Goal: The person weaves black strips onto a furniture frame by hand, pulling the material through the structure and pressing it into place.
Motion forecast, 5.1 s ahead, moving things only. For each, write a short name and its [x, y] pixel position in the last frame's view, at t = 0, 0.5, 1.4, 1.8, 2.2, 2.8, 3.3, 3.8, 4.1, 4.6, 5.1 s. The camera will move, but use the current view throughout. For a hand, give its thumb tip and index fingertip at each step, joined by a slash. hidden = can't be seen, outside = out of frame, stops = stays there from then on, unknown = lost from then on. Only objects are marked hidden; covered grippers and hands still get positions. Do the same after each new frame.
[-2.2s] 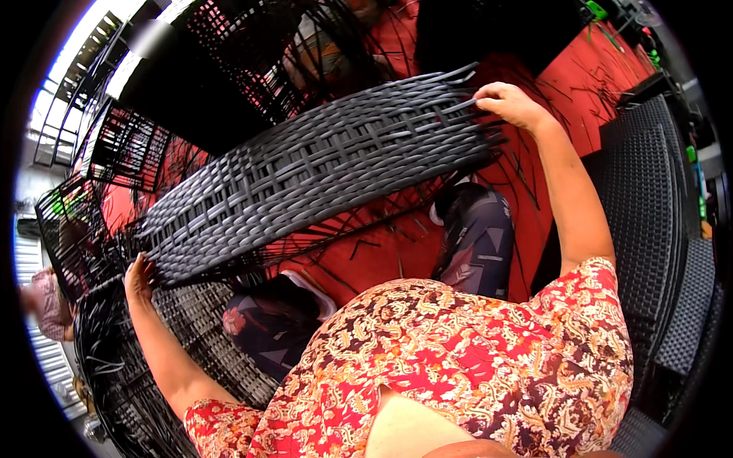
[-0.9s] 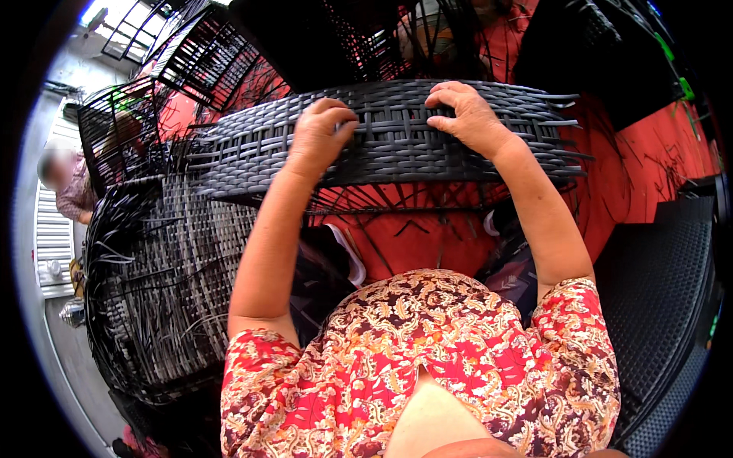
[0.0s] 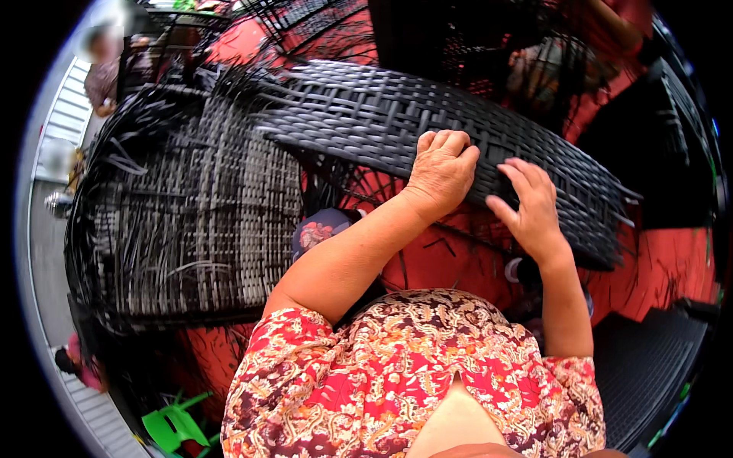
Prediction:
left hand: [469, 165]/[474, 153] [457, 156]/[456, 141] [368, 105]/[362, 100] [335, 111]/[335, 109] [335, 102]/[332, 96] [368, 96]/[363, 84] [454, 113]/[443, 89] [446, 113]/[437, 88] [446, 112]/[437, 87] unknown
right hand: [493, 199]/[505, 167] [480, 179]/[489, 142] [383, 89]/[387, 71] [355, 93]/[351, 77] [360, 103]/[363, 74] [385, 110]/[385, 77] [469, 120]/[476, 96] [465, 120]/[472, 97] [465, 120]/[472, 97] [472, 109]/[476, 97] [473, 110]/[477, 97]

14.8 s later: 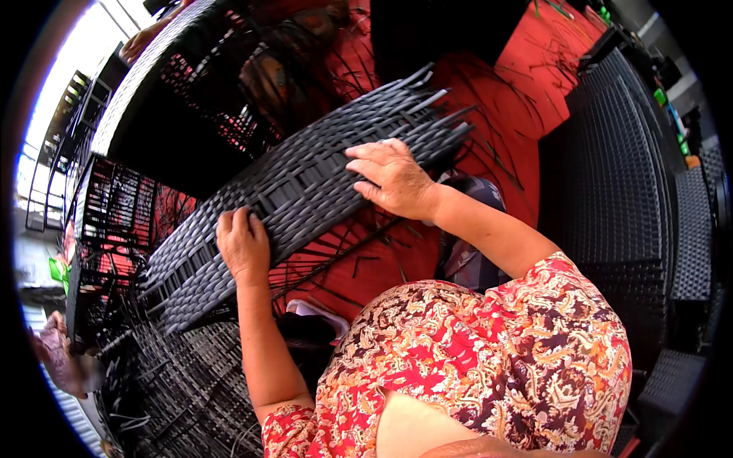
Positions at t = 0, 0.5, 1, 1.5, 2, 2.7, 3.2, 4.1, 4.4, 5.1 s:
left hand: [252, 216]/[247, 212] [248, 223]/[243, 226] [244, 223]/[240, 228] [243, 222]/[239, 230] [247, 226]/[243, 236] [256, 218]/[251, 224] [213, 240]/[202, 239] [212, 264]/[203, 257] [231, 374]/[232, 371] [333, 365]/[330, 365]
right hand: [360, 187]/[353, 167] [370, 180]/[369, 150] [397, 156]/[403, 129] [478, 100]/[475, 94] [469, 100]/[457, 96] [444, 113]/[444, 115] [359, 178]/[353, 148] [291, 241]/[263, 208] [305, 224]/[274, 192] [326, 216]/[287, 173]

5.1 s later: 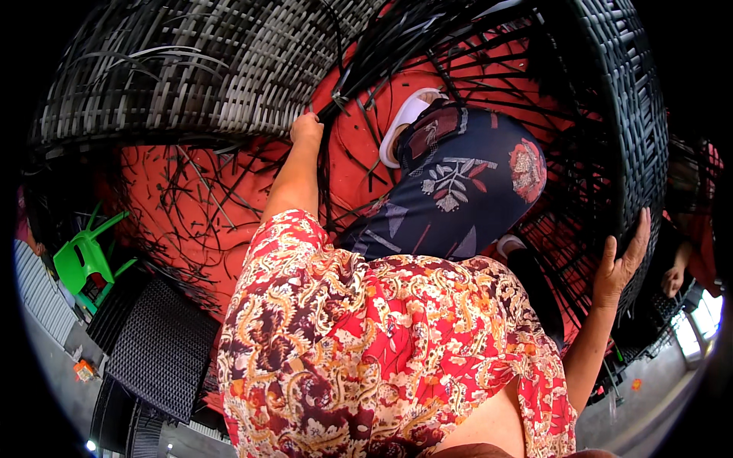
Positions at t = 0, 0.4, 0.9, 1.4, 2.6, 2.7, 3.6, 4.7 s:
long black weaving strip: hidden hidden hidden [327, 107] [255, 181] [239, 207] [601, 210] [567, 256]
left hand: [320, 125]/[317, 122] [323, 125]/[319, 121] [322, 117]/[317, 111] [316, 114]/[315, 113] [234, 199]/[232, 209] [204, 246]/[201, 249] [618, 198]/[625, 199] [582, 61]/[595, 79]

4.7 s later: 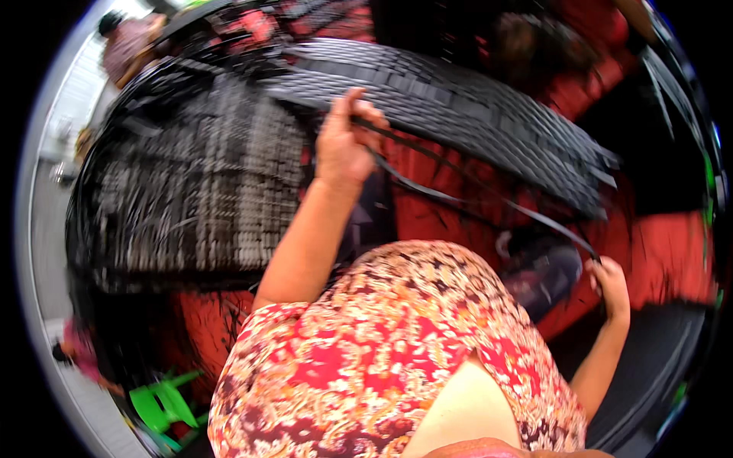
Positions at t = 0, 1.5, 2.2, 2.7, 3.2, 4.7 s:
long black weaving strip: [504, 202] [427, 186] [439, 222] [429, 216] [474, 183] [474, 192]
left hand: [340, 96]/[361, 91] [437, 183]/[450, 194] [426, 198]/[436, 209] [426, 188]/[435, 199] [464, 207]/[468, 191] [470, 206]/[479, 207]
right hand: [595, 264]/[590, 272] [495, 241]/[494, 199] [513, 216]/[504, 211] [522, 212]/[520, 203] [476, 172]/[468, 167] [477, 199]/[479, 188]

